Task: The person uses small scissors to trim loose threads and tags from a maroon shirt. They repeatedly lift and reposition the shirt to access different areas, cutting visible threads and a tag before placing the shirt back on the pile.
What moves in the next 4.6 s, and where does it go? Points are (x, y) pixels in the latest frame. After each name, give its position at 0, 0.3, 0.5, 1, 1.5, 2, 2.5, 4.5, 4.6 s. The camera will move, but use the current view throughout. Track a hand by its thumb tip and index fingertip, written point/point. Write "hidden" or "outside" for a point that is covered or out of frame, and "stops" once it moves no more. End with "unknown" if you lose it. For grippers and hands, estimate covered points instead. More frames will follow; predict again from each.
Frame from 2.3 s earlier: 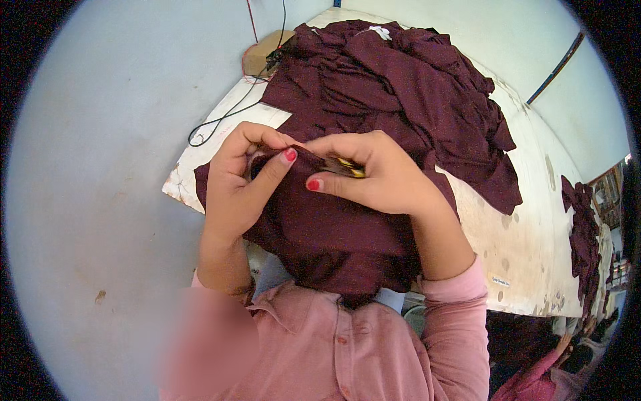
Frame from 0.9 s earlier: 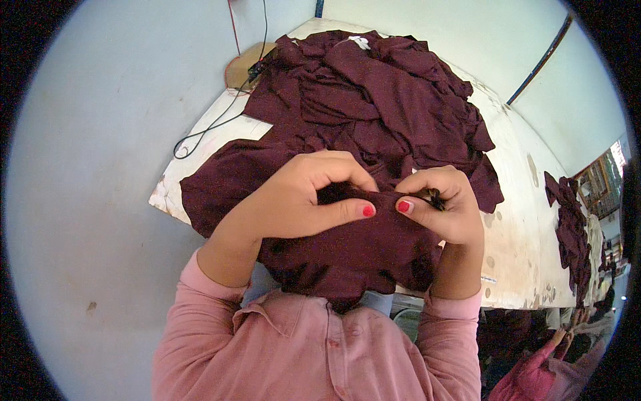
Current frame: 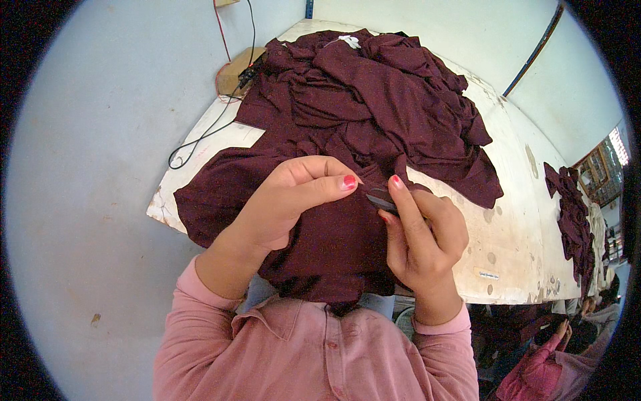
small black and yellow thread snips: (388, 203) (389, 201) (389, 202) (388, 199) (398, 200) (401, 223) (393, 217) (385, 195) (385, 195)
left hand: (347, 182)/(357, 186) (355, 180)/(364, 185) (354, 183)/(363, 189) (357, 181)/(370, 187) (364, 184)/(376, 191) (361, 194)/(366, 181) (356, 190)/(363, 158) (361, 180)/(370, 157) (361, 180)/(371, 157)
right hand: (385, 210)/(391, 177) (387, 210)/(393, 178) (387, 210)/(392, 178) (392, 207)/(394, 178) (386, 205)/(400, 169) (372, 207)/(383, 191) (388, 205)/(387, 190) (397, 208)/(393, 181) (398, 208)/(393, 180)

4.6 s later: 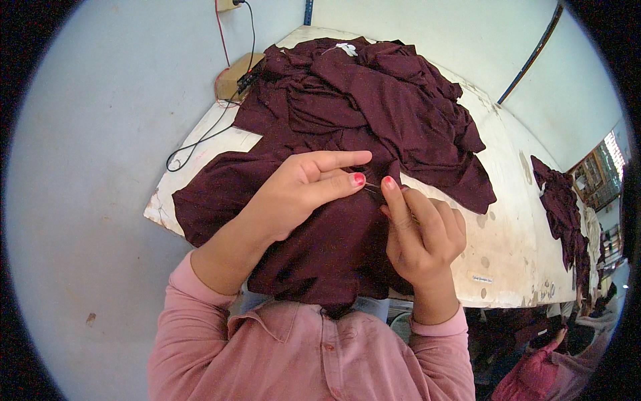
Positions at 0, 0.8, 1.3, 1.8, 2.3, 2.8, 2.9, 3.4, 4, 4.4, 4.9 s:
small black and yellow thread snips: (380, 194) (379, 190) (379, 191) (402, 191) (438, 200) (382, 227) (379, 226) (404, 209) (386, 199) (383, 199) (400, 194)
left hand: (357, 180)/(367, 159) (358, 175)/(366, 151) (359, 178)/(364, 151) (359, 184)/(367, 154) (329, 196)/(318, 179) (352, 191)/(360, 168) (352, 188)/(360, 166) (342, 175)/(350, 159) (351, 189)/(363, 177) (354, 190)/(367, 179) (353, 194)/(368, 176)
right hand: (392, 208)/(387, 181) (390, 204)/(385, 175) (389, 205)/(385, 176) (382, 205)/(385, 155) (409, 201)/(414, 196) (370, 206)/(374, 187) (373, 205)/(376, 188) (377, 237)/(383, 186) (385, 209)/(388, 178) (386, 209)/(388, 180) (372, 217)/(382, 157)

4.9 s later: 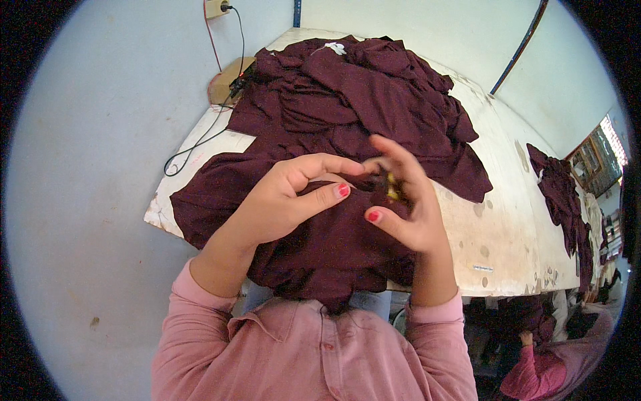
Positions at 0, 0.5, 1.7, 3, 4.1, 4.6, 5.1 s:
maroon shirt: (325, 239) (322, 211) (335, 227) (307, 209) (332, 247) (340, 187) (327, 203)
small black and yellow thread snips: (389, 186) (449, 196) (400, 230) (455, 221) (426, 204) (493, 194) (490, 203)
left hand: (342, 189)/(356, 170) (233, 151)/(238, 136) (354, 179)/(357, 177) (160, 102)/(168, 99) (379, 185)/(386, 163) (218, 85)/(232, 75) (160, 123)/(164, 124)
right hand: (362, 211)/(369, 151) (420, 206)/(429, 199) (375, 234)/(377, 204) (437, 229)/(435, 216) (384, 205)/(394, 188) (472, 190)/(483, 173) (467, 205)/(472, 206)

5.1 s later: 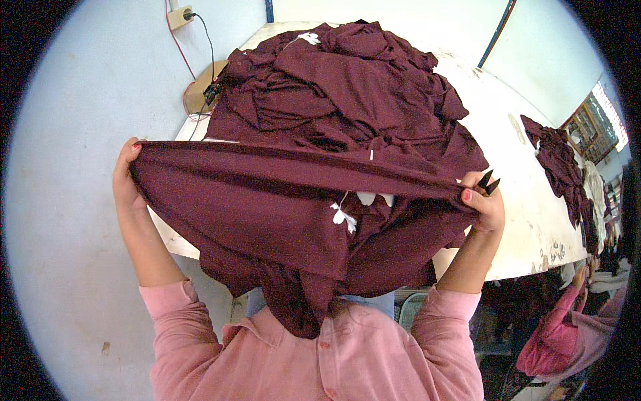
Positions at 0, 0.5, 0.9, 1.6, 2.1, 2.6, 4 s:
maroon shirt: (306, 206) (309, 217) (323, 253) (328, 254) (319, 253) (316, 254) (321, 251)
small black and yellow thread snips: (486, 185) (472, 205) (479, 222) (396, 215) (394, 216) (391, 219) (402, 210)
left hand: (135, 145)/(139, 145) (162, 163)/(159, 157) (372, 220)/(378, 196) (363, 220)/(368, 214) (365, 205)/(369, 213) (368, 207)/(371, 217) (366, 206)/(374, 212)
right hand: (461, 190)/(466, 190) (448, 215)/(447, 208) (450, 227)/(446, 211) (395, 227)/(399, 192) (395, 227)/(396, 196) (396, 231)/(394, 199) (403, 222)/(407, 187)

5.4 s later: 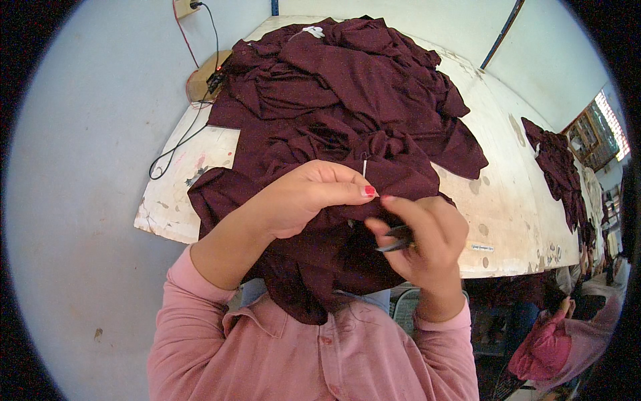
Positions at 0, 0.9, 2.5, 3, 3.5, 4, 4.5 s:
maroon shirt: (319, 239) (317, 238) (318, 238) (318, 220) (309, 219) (323, 227) (360, 177)
small black and yellow thread snips: (397, 240) (386, 199) (380, 203) (431, 207) (415, 210) (416, 216) (499, 209)
left hand: (367, 192)/(376, 200) (362, 185)/(358, 200) (361, 189)/(369, 198) (308, 155)/(305, 156) (217, 116)/(218, 123) (334, 192)/(349, 139) (274, 96)/(279, 76)
right hand: (385, 225)/(389, 200) (389, 213)/(390, 178) (388, 216)/(388, 187) (398, 228)/(395, 180) (386, 229)/(386, 195) (407, 219)/(411, 210) (488, 202)/(496, 198)

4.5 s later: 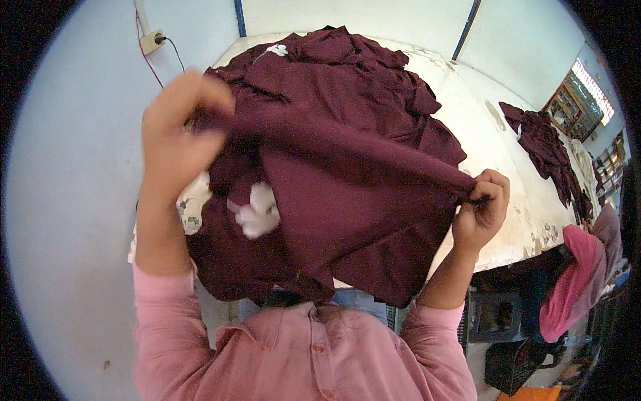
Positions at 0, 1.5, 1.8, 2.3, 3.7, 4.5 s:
maroon shirt: (320, 195) (298, 229) (289, 226) (279, 232) (269, 223) (285, 227)
small black and yellow thread snips: (478, 203) (449, 209) (437, 211) (343, 147) (394, 196) (421, 239)
left hand: (227, 129)/(228, 110) (322, 145)/(321, 144) (312, 132)/(311, 131) (320, 129)/(319, 128) (156, 150)/(159, 143) (264, 201)/(248, 207)
right hand: (465, 198)/(472, 192) (431, 213)/(432, 205) (420, 210)/(426, 184) (346, 157)/(338, 132) (381, 200)/(381, 189) (398, 253)/(405, 226)

